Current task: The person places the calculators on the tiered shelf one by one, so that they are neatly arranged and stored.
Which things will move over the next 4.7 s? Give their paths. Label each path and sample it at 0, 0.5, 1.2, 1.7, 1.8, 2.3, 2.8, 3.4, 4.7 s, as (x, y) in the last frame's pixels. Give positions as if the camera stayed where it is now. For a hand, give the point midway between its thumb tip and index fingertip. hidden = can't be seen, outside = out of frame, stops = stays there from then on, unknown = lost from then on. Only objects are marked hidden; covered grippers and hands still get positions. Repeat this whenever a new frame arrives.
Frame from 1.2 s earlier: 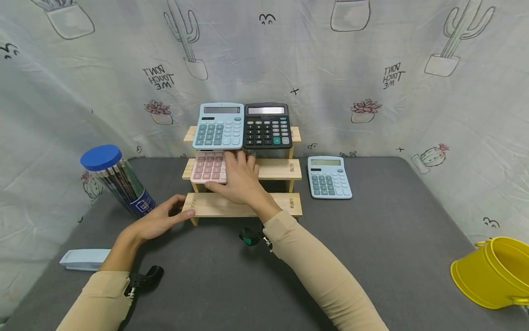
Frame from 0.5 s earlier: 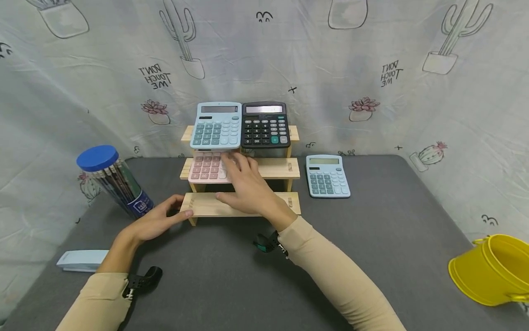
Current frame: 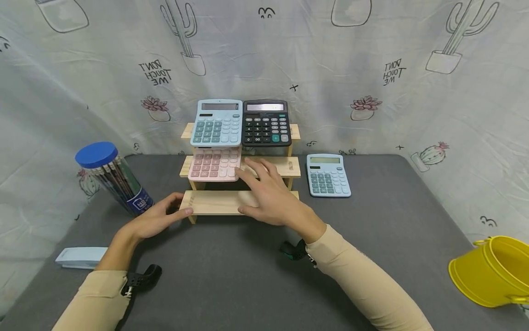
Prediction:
right hand: (233, 190) (259, 195) (301, 187) (318, 180) (320, 178) (319, 170) (315, 167) (314, 168) (326, 173)

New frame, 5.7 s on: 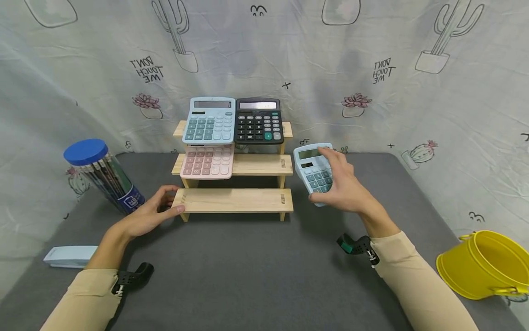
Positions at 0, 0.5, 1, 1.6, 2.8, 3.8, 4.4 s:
light blue calculator: (320, 173) (300, 180) (283, 180) (268, 178) (262, 165) (257, 161) (255, 158)
right hand: (312, 172) (293, 181) (273, 187) (256, 184) (246, 170) stops

